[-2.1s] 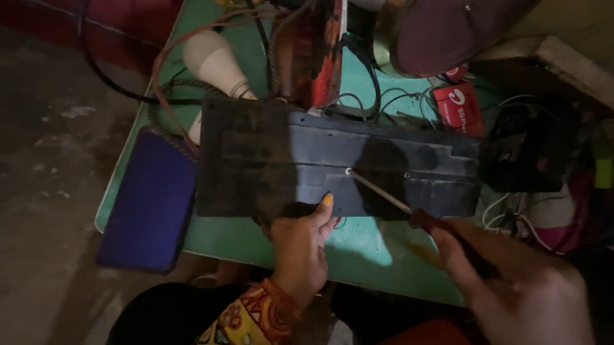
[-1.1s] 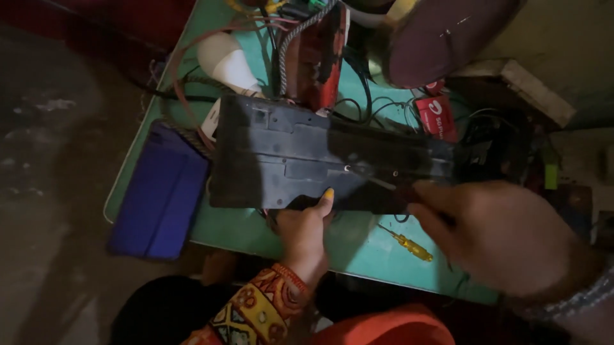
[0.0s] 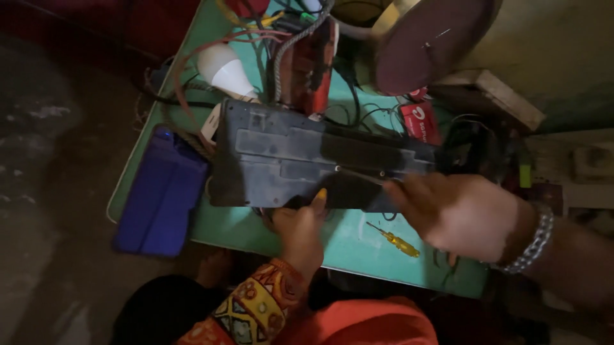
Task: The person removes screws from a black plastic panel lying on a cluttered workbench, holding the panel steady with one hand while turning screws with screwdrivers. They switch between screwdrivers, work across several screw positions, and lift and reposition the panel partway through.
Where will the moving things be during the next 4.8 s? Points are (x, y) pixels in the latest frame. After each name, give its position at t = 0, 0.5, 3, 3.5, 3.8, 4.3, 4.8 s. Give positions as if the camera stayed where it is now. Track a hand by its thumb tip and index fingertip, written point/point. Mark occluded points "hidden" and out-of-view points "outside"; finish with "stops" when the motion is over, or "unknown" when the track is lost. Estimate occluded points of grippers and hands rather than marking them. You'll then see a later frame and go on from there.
black plastic keyboard panel: (324, 159) (333, 158) (342, 154) (347, 150) (346, 152) stops
long screwdriver with dark red handle: (391, 185) (417, 224) (373, 248) (388, 235) (400, 224) (430, 195) (410, 192)
left hand: (321, 197)/(313, 209) (326, 190)/(327, 197) (330, 177)/(329, 184) (336, 178)/(337, 180) (333, 178)/(339, 187) (333, 178)/(335, 182) (331, 184)/(335, 192)
right hand: (420, 206)/(388, 183) (435, 231)/(432, 225) (376, 270)/(383, 251) unknown

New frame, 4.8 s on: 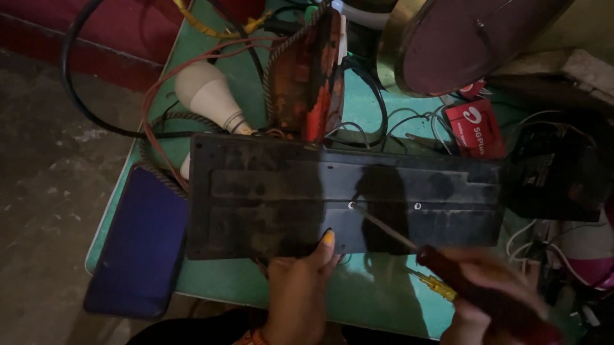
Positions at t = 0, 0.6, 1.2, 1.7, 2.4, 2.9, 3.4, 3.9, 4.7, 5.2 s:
black plastic keyboard panel: (344, 198) (339, 198) (342, 197) (340, 195) (330, 191) (325, 194) (323, 193) (328, 194) (324, 199) (344, 192)
long screwdriver with dark red handle: (429, 257) (461, 243) (441, 242) (417, 247) (413, 245) (405, 243) (372, 262) (386, 255) (384, 249) (460, 292)
left hand: (326, 236)/(332, 246) (324, 234)/(326, 242) (325, 234)/(329, 251) (325, 229)/(329, 241) (320, 233)/(325, 240) (324, 235)/(316, 248) (322, 237)/(311, 241) (329, 236)/(314, 253) (323, 238)/(316, 246) (333, 232)/(325, 226)
right hand: (472, 294)/(471, 268) (517, 274)/(509, 255) (478, 264)/(485, 247) (443, 266)/(461, 259) (439, 281)/(467, 265) (423, 255)/(414, 249) (373, 297)/(375, 290) (390, 275)/(392, 260) (425, 289)/(384, 260) (479, 322)/(480, 297)

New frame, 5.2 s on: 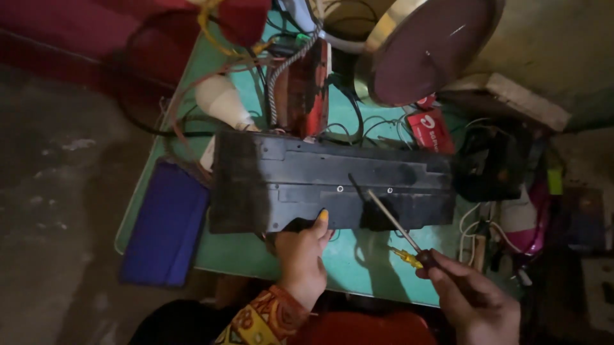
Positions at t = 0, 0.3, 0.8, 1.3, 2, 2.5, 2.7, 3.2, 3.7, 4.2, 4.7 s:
black plastic keyboard panel: (331, 183) (336, 183) (333, 182) (331, 183) (328, 180) (328, 180) (328, 180) (335, 179) (339, 176) (352, 168) (365, 174)
long screwdriver with dark red handle: (423, 256) (401, 243) (400, 222) (387, 196) (394, 192) (401, 235) (402, 234) (427, 229) (479, 270) (414, 283) (401, 265)
left hand: (323, 215)/(315, 212) (321, 212)/(322, 236) (319, 211)/(308, 244) (321, 212)/(323, 226) (319, 210)/(310, 236) (320, 206)/(329, 219) (318, 208)/(322, 214) (323, 209)/(323, 211) (318, 197)/(326, 188) (326, 201)/(316, 183) (331, 203)/(321, 181)
right hand: (437, 276)/(437, 259) (414, 256)/(412, 244) (416, 236)/(416, 225) (397, 208)/(398, 201) (403, 193)/(403, 192) (417, 228)/(407, 236) (421, 228)/(409, 237) (445, 240)/(448, 232) (482, 279)/(466, 270) (424, 299)/(410, 286) (397, 277)/(412, 264)

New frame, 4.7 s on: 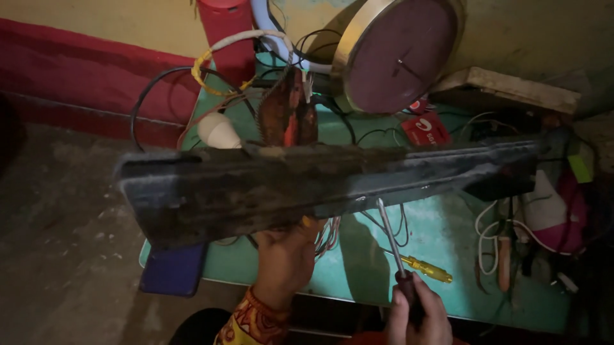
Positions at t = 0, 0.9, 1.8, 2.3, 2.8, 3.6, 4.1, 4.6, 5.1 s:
black plastic keyboard panel: (341, 188) (335, 193) (341, 182) (351, 204) (351, 207) (354, 216) (353, 217) (343, 217) (334, 220)
long screwdriver with dark red handle: (403, 278) (399, 282) (434, 298) (453, 296) (514, 285) (421, 244) (390, 240) (373, 229) (375, 220)
left hand: (310, 218)/(300, 199) (312, 226)/(296, 198) (311, 207)/(307, 190) (319, 223)/(318, 211) (315, 226)/(323, 225) (324, 236)/(328, 242) (323, 237)/(328, 245) (322, 237)/(329, 240) (321, 239)/(329, 248)
right hand: (399, 292)/(414, 276) (397, 295)/(415, 282) (428, 313)/(445, 300) (449, 313)/(461, 303) (534, 271)/(535, 270) (448, 252)/(473, 245) (399, 246)/(431, 240) (374, 241)/(392, 235) (381, 217)/(391, 228)

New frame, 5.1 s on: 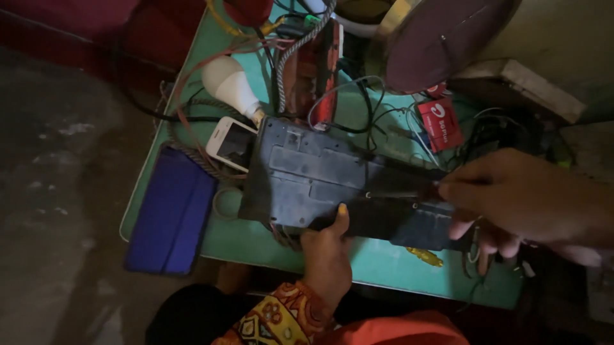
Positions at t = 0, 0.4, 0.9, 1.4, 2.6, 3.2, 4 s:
long screwdriver with dark red handle: (432, 194) (439, 209) (428, 211) (424, 212) (464, 231) (447, 229) (433, 207)
left hand: (344, 207)/(348, 215) (347, 211)/(349, 234) (346, 211)/(348, 229) (347, 213)/(350, 228) (347, 210)/(347, 221) (348, 207)/(344, 229) (350, 210)/(344, 209)
right hand: (447, 192)/(445, 203) (451, 208)/(458, 231) (439, 211)/(447, 234) (432, 212)/(438, 219) (481, 248)/(478, 233) (461, 246)/(458, 231) (440, 226)/(438, 205)

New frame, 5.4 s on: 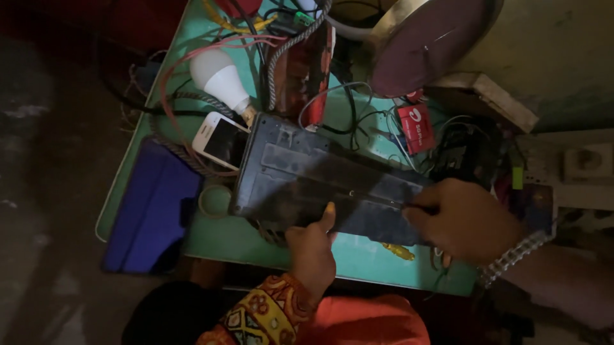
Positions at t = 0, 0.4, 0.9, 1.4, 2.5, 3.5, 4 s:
black plastic keyboard panel: (338, 184) (336, 186) (344, 186) (354, 188) (353, 185) (349, 188) (347, 187)
long screwdriver with dark red handle: (406, 206) (406, 210) (444, 236) (477, 252) (452, 227) stops
small yellow screwdriver: (394, 249) (394, 249) (394, 249) (394, 249) (390, 255) (398, 212) (397, 212)
left hand: (330, 208)/(330, 225) (330, 208)/(332, 217) (330, 206)/(325, 208) (336, 208)/(335, 209) (332, 204)/(332, 202) (331, 207)/(330, 209) (330, 207)/(330, 211)
right hand: (405, 216)/(414, 217) (411, 225)/(418, 217) (454, 255)/(458, 232) (471, 257)/(480, 253) (408, 279)/(414, 259) (411, 210)/(423, 209) (408, 209)/(422, 209)

